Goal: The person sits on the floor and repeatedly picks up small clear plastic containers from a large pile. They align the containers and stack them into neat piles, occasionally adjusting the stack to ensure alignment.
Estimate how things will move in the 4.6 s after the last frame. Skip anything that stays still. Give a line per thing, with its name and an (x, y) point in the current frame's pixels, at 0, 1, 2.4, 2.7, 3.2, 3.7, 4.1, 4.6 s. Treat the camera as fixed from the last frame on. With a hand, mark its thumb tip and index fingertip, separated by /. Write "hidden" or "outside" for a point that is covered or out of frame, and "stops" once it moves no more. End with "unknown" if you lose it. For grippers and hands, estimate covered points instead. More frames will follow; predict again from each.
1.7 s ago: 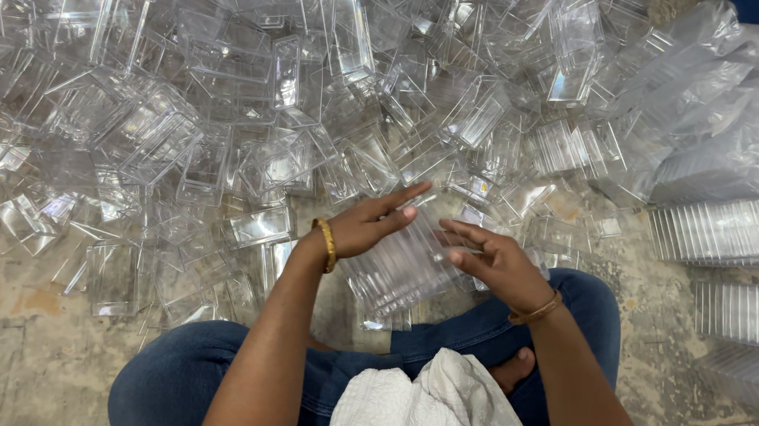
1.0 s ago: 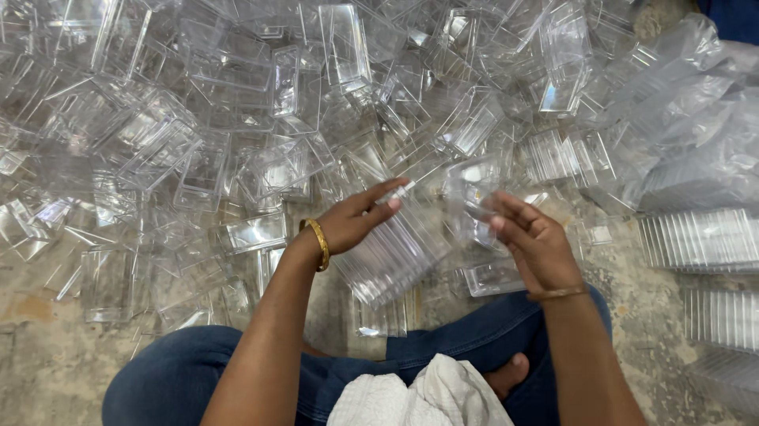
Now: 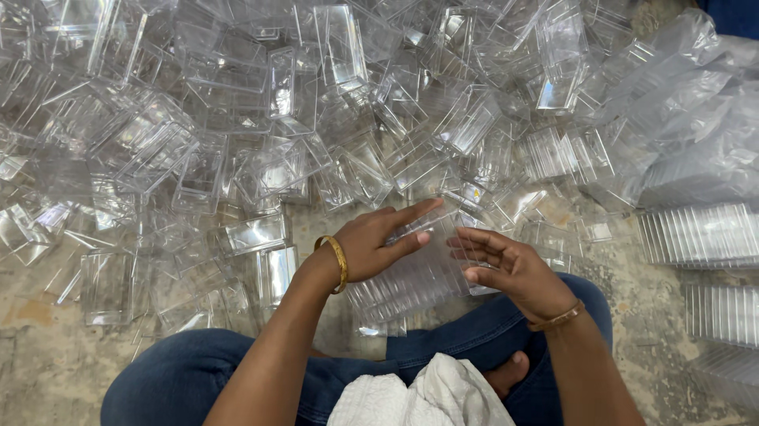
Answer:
tall stack of clear plastic containers: (409, 270) (412, 270) (413, 205) (422, 231) (436, 249) (423, 248) (417, 259) (417, 258)
left hand: (424, 239)/(432, 203) (424, 233)/(433, 202) (361, 172)/(394, 149) (360, 171)/(429, 181) (381, 175)/(429, 194) (410, 190)/(416, 157) (431, 229)/(429, 168) (429, 228)/(416, 167)
right hand: (468, 274)/(460, 234) (477, 251)/(462, 233) (439, 251)/(451, 213) (458, 273)/(509, 181) (463, 287)/(505, 182) (472, 253)/(489, 200) (473, 258)/(475, 222) (476, 251)/(478, 227)

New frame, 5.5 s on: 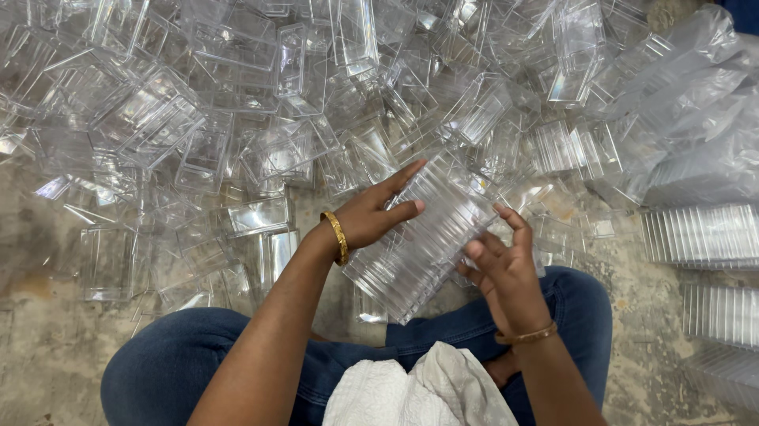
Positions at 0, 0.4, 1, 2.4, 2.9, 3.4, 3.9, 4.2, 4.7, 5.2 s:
tall stack of clear plastic containers: (417, 240) (419, 236) (444, 220) (711, 295) stops
nested clear plastic containers: hidden hidden hidden (360, 169) (356, 183) (364, 176) (364, 189) (368, 183) (374, 180) (366, 169)
left hand: (423, 208)/(420, 160) (424, 203)/(421, 154) (416, 210)/(397, 164) (361, 182)/(338, 156) (339, 175)/(317, 155) (350, 177)/(331, 142) (342, 167)/(315, 135) (353, 161)/(329, 131) (354, 154)/(333, 126) (347, 146)/(340, 134)
right hand: (473, 247)/(498, 208) (435, 275)/(502, 205) (452, 260)/(512, 208) (645, 210)/(656, 203) (565, 183)/(573, 169) (594, 144)/(598, 133) (596, 135)/(596, 123) (585, 177)/(618, 175) (593, 192)/(597, 185) (604, 133)/(656, 116)

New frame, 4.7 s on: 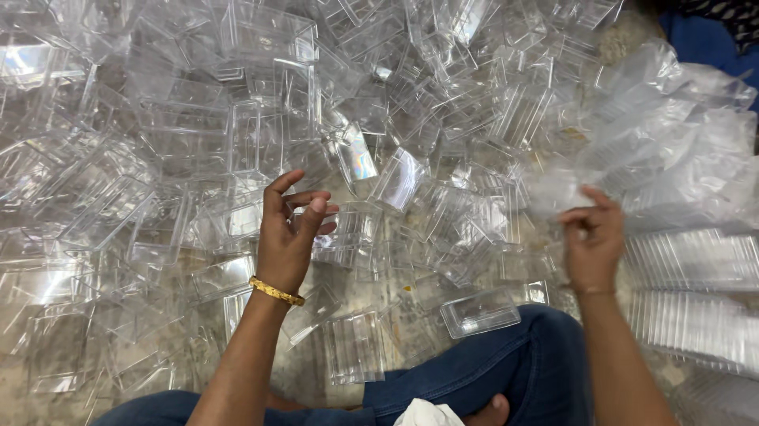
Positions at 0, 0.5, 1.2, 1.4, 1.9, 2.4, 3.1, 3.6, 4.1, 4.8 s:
short stack of clear plastic containers: (356, 347) (356, 347) (356, 347) (356, 347) (356, 347) (356, 347) (327, 345) (329, 342) (314, 342) (345, 347)
nested clear plastic containers: (344, 225) (335, 215) (342, 205) (342, 201) (346, 194) (346, 196) (349, 197) (352, 201) stops
clear plastic container: hidden hidden (447, 316) (414, 327) (387, 325) (370, 330) hidden hidden hidden hidden
left hand: (320, 202)/(300, 174) (312, 196)/(307, 182) (324, 183)/(315, 168) (327, 180)/(318, 163) (335, 174)/(321, 153) (334, 171)/(324, 155) (339, 173)/(328, 156) (346, 176)/(336, 161) (344, 177)/(334, 160) (350, 180)/(337, 163)
right hand: (566, 218)/(568, 211) (572, 158)/(619, 139) (475, 283)/(467, 264) (411, 331)/(428, 297) (373, 315)/(389, 283) (359, 323)/(365, 287) (362, 320)/(366, 291) (346, 316)/(351, 283) (303, 350)/(329, 280) (341, 352)/(349, 300)

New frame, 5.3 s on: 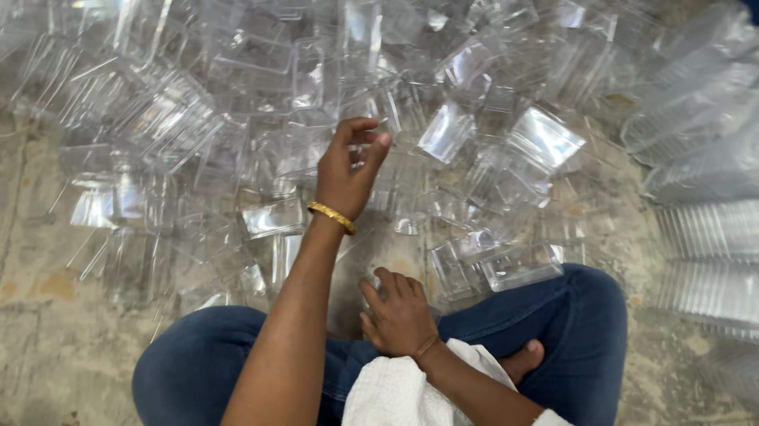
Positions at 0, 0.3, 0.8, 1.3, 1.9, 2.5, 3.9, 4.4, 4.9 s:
nested clear plastic containers: (391, 160) (391, 158) (375, 138) (371, 155) (405, 215) (414, 233) (411, 209) (385, 187) (384, 187)
left hand: (388, 139)/(374, 124) (383, 141)/(368, 126) (382, 131)/(347, 108) (375, 139)/(353, 115) (409, 200)/(395, 171) (416, 210)/(414, 188) (388, 173)/(410, 177) (363, 151)/(363, 151) (364, 149)/(366, 147)
right hand: (365, 317)/(362, 282) (369, 290)/(375, 261) (371, 289)/(384, 256) (396, 258)/(398, 252) (455, 218)/(446, 222) (457, 234)/(449, 239) (457, 245)/(487, 179) (493, 242)/(519, 207) (499, 256)/(525, 224)

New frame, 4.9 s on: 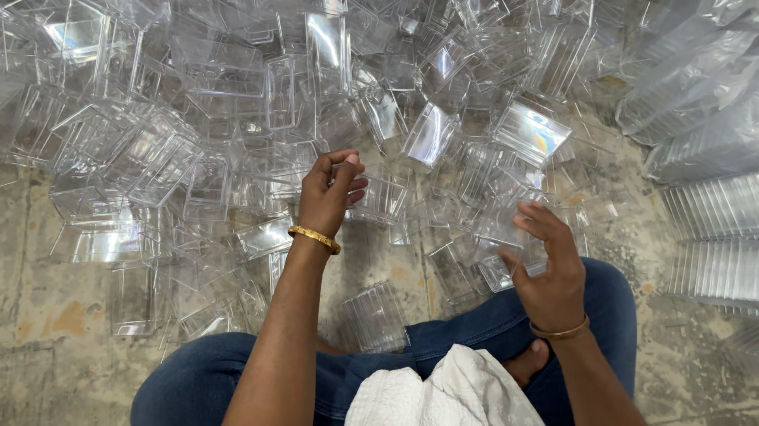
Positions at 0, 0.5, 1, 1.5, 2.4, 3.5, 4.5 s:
nested clear plastic containers: (377, 194) (376, 192) (379, 193) (381, 194) (408, 232) (410, 221) (419, 236)
clear plastic container: (458, 270) (430, 288) (409, 305) hidden hidden hidden hidden
left hand: (352, 159)/(355, 156) (355, 157)/(356, 153) (358, 155)/(359, 152) (363, 157)/(363, 152) (411, 203)/(411, 180) (412, 196)/(396, 158) (420, 201)/(420, 172)
right hand: (498, 253)/(519, 219) (423, 297)/(440, 265) (414, 311)/(423, 271) (384, 323)/(395, 276) (459, 213)/(449, 199) (449, 236)/(432, 228) (439, 235)/(434, 198)

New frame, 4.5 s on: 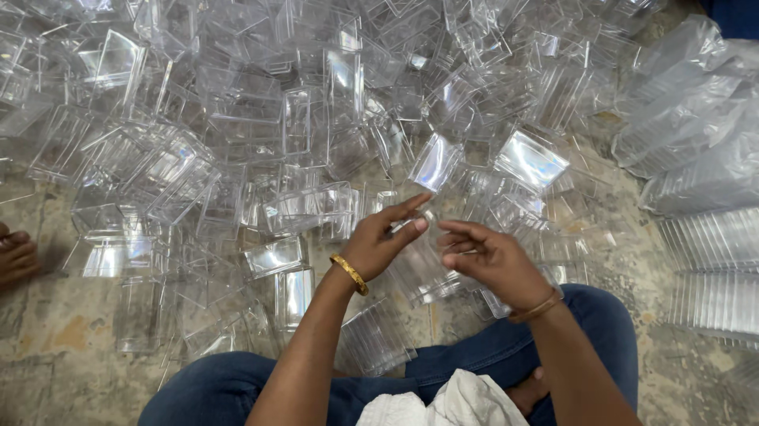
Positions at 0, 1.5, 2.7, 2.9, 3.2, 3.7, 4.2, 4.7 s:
nested clear plastic containers: (422, 260) (383, 204) (384, 203) (391, 211) (394, 215) (394, 220) (392, 214) (392, 213)
clear plastic container: hidden hidden hidden hidden hidden (496, 252) (419, 273) (400, 292)
left hand: (424, 226)/(424, 198) (341, 167)/(349, 165) (346, 169)/(354, 163) (371, 174)/(366, 168) (376, 181)/(366, 182) (378, 183)/(366, 180) (372, 178)/(364, 176) (374, 176)/(365, 175)
right hand: (443, 259)/(437, 223) (465, 302)/(473, 288) (409, 315)/(406, 305) (399, 328)/(398, 334) (454, 281)/(461, 255) (487, 269)/(522, 226) (412, 304)/(429, 281) (409, 309)/(412, 299)

